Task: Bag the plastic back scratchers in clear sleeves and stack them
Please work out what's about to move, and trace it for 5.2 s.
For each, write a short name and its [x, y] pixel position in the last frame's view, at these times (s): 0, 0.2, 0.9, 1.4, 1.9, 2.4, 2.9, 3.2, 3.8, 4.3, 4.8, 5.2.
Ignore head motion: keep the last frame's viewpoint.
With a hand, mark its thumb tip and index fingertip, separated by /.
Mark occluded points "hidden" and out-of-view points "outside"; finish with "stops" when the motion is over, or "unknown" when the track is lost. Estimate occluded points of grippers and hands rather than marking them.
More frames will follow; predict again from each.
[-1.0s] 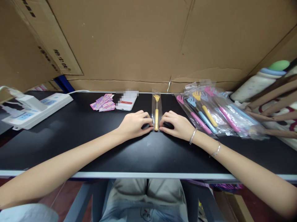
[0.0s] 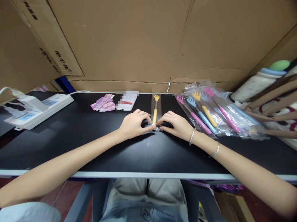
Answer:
left hand: [155, 127]/[150, 124] [154, 124]/[150, 124] [157, 126]/[158, 119] [152, 121]/[157, 121] [154, 128]/[153, 128] [154, 131]/[154, 132] [155, 133]/[159, 135] [156, 133]/[152, 130] [155, 134]/[153, 133] [153, 139]/[154, 135] [152, 124]/[153, 114] [148, 121]/[149, 113]
right hand: [159, 128]/[158, 126] [158, 129]/[156, 126] [159, 122]/[152, 125] [158, 124]/[158, 129] [161, 128]/[162, 130] [165, 131]/[165, 128] [162, 130]/[162, 131] [162, 129]/[164, 131] [164, 131]/[165, 132] [164, 132]/[161, 132] [162, 122]/[160, 118] [165, 120]/[163, 114]

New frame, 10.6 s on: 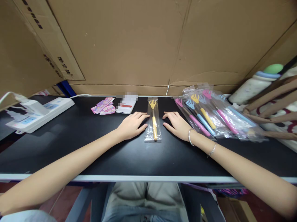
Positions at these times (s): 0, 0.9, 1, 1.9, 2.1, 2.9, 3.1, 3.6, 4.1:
yellow back scratcher in clear sleeve: [154, 119] [154, 119] [154, 119] [154, 119] [154, 119] [154, 119] [154, 119] [154, 118] [192, 104]
right hand: [164, 122]/[162, 120] [164, 123]/[162, 119] [164, 123]/[162, 120] [164, 123]/[162, 120] [164, 123]/[162, 120] [161, 120]/[158, 119] [158, 117]/[156, 118] [155, 112]/[155, 115] [192, 97]/[194, 97]

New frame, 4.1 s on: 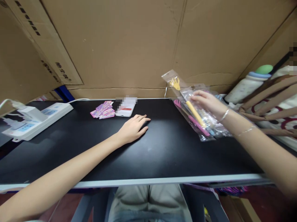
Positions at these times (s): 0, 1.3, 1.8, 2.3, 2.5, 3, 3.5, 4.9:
yellow back scratcher in clear sleeve: [190, 105] [208, 111] stops
right hand: [190, 98]/[192, 98] [163, 121]/[161, 120] stops

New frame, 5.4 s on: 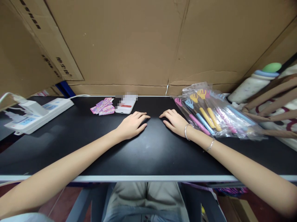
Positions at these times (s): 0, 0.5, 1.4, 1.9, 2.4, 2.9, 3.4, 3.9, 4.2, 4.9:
pink back scratcher in clear sleeve: [191, 115] [191, 115] [191, 115] [191, 115] [191, 115] [191, 115] [191, 115] [191, 115] [191, 115] [182, 123]
right hand: [164, 121]/[160, 119] [164, 121]/[160, 119] [163, 122]/[160, 119] [164, 121]/[160, 119] [164, 121]/[160, 119] [164, 121]/[160, 119] [164, 121]/[159, 119] [166, 120]/[161, 119] [179, 112]/[179, 106] [172, 119]/[170, 113]

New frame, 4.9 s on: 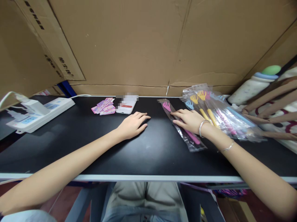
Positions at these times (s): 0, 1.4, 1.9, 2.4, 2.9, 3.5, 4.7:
pink back scratcher in clear sleeve: [182, 124] [161, 130] [161, 132] [159, 135] [161, 137] stops
left hand: [147, 124]/[150, 118] [153, 134]/[160, 125] [149, 122]/[151, 121] [151, 127]/[155, 117] [152, 128]/[156, 118] [152, 127]/[156, 118] [110, 104]/[104, 101]
right hand: [173, 120]/[170, 114] [163, 125]/[158, 119] [159, 130]/[152, 125] [161, 125]/[154, 121] [155, 105]/[151, 103] [153, 98]/[153, 101] [156, 98]/[157, 98]

